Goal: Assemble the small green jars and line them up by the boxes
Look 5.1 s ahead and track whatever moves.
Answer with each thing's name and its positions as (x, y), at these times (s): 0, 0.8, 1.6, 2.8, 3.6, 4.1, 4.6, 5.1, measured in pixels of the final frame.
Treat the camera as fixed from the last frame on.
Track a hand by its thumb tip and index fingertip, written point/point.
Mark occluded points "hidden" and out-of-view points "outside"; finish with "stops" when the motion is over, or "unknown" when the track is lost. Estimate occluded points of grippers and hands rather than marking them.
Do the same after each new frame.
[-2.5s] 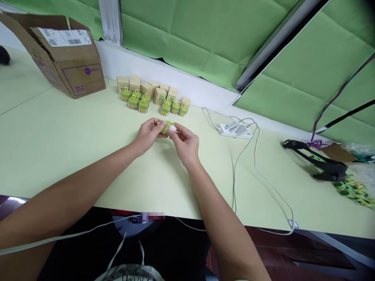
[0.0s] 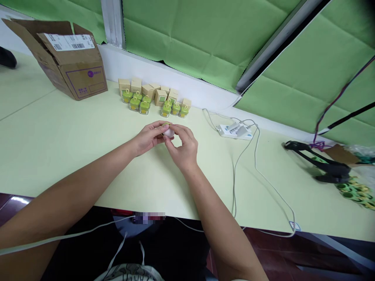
green jar lid with loop: (166, 129) (166, 130) (166, 130) (167, 131) (167, 132) (168, 131) (174, 127) (169, 130)
white jar insert: (169, 133) (169, 132) (170, 131) (170, 131) (171, 132) (171, 131) (180, 126) (176, 130)
right hand: (168, 135)/(167, 126) (169, 134)/(170, 125) (180, 128)/(182, 123) (174, 130)/(173, 127) (176, 129)/(178, 124) (171, 132)/(173, 129) (176, 127)/(178, 127) (172, 130)/(175, 125)

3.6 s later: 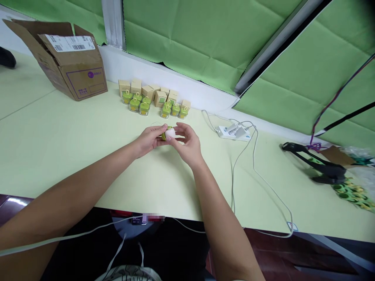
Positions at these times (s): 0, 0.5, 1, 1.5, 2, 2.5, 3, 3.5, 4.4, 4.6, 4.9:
green jar lid with loop: (166, 133) (168, 132) (174, 128) (169, 131) (167, 130) (162, 123) (135, 103) (143, 112) (150, 121) stops
white jar insert: (171, 133) (171, 132) (180, 128) (176, 131) (174, 130) (167, 122) (138, 100) (149, 112) (154, 124) stops
clear jar base: hidden hidden hidden hidden hidden hidden (155, 130) (155, 133) (158, 140) stops
left hand: (168, 123)/(171, 130) (168, 123)/(172, 130) (171, 127)/(172, 128) (173, 129)/(169, 132) (172, 129)/(169, 131) (164, 124)/(164, 124) (137, 108)/(138, 107) (143, 111)/(145, 112) (150, 117)/(147, 119) stops
right hand: (176, 130)/(177, 125) (171, 133)/(172, 130) (176, 129)/(178, 128) (172, 132)/(175, 126) (175, 130)/(175, 124) (180, 127)/(176, 128) (158, 138)/(161, 129) (154, 136)/(158, 127) (161, 145)/(159, 133) stops

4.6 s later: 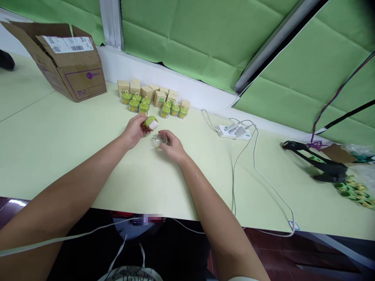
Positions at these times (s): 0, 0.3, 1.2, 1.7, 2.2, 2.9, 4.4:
green jar lid with loop: (150, 122) (150, 122) (151, 122) (160, 128) (166, 129) (171, 130) (165, 136)
white jar insert: (154, 125) (154, 125) (154, 126) (163, 133) (165, 134) hidden hidden
left hand: (149, 117)/(147, 120) (149, 118)/(147, 120) (150, 118)/(149, 120) (161, 122)/(156, 125) (165, 124)/(163, 125) (166, 124)/(165, 125) (165, 148)/(168, 133)
right hand: (160, 145)/(158, 134) (158, 145)/(157, 133) (155, 144)/(157, 134) (159, 134)/(164, 126) (161, 133)/(165, 126) (165, 130)/(168, 124) (157, 140)/(164, 134)

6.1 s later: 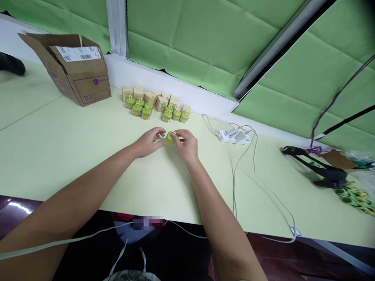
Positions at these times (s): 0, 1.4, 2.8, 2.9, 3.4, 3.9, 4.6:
green jar lid with loop: (170, 137) (127, 106) stops
clear jar base: (169, 143) (127, 111) stops
green jar lid with loop: (168, 114) (168, 114) (161, 134) (162, 133) (179, 133) (170, 135) (172, 136)
white jar insert: hidden hidden hidden hidden (174, 133) (166, 136) (167, 138)
clear jar base: (167, 119) (167, 119) (158, 136) (156, 135) (154, 129) stops
left hand: (164, 143)/(166, 134) (151, 131)/(150, 127) (163, 142)/(163, 133) (163, 142)/(163, 133) (156, 132)/(156, 120) (172, 139)/(169, 133) (170, 143)/(174, 135)
right hand: (173, 133)/(171, 134) (156, 90)/(157, 92) (165, 131)/(163, 132) (166, 129)/(165, 131) (180, 131)/(180, 132) (173, 134)/(174, 137) (170, 135)/(168, 133)

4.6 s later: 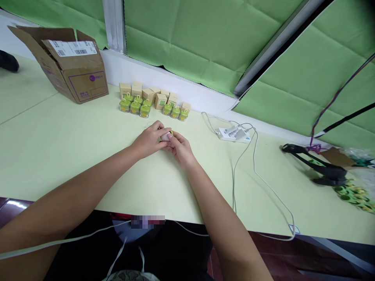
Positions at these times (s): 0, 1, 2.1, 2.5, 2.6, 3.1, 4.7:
green jar lid with loop: (171, 134) (173, 137) (175, 138) (174, 137) (175, 137) (177, 141) hidden
left hand: (168, 141)/(173, 134) (170, 139)/(174, 134) (163, 143)/(166, 138) (163, 145)/(165, 141) (163, 145)/(167, 140) (163, 137)/(174, 130) (166, 139)/(169, 138)
right hand: (169, 134)/(167, 132) (173, 130)/(168, 129) (177, 130)/(176, 134) (176, 130)/(175, 134) (176, 130)/(176, 134) (180, 138)/(175, 133) unknown

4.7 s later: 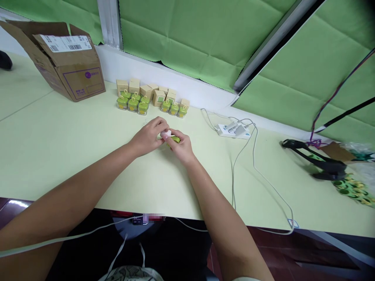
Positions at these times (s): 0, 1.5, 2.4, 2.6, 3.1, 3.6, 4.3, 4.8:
green jar lid with loop: hidden (178, 142) (176, 140) (178, 141) (168, 133) (167, 130) stops
left hand: (165, 137)/(167, 135) (169, 133)/(173, 126) (163, 129)/(165, 130) (171, 140)/(173, 130) (172, 141)/(174, 127) (171, 138)/(171, 122) (173, 140)/(172, 123) (172, 136)/(165, 124)

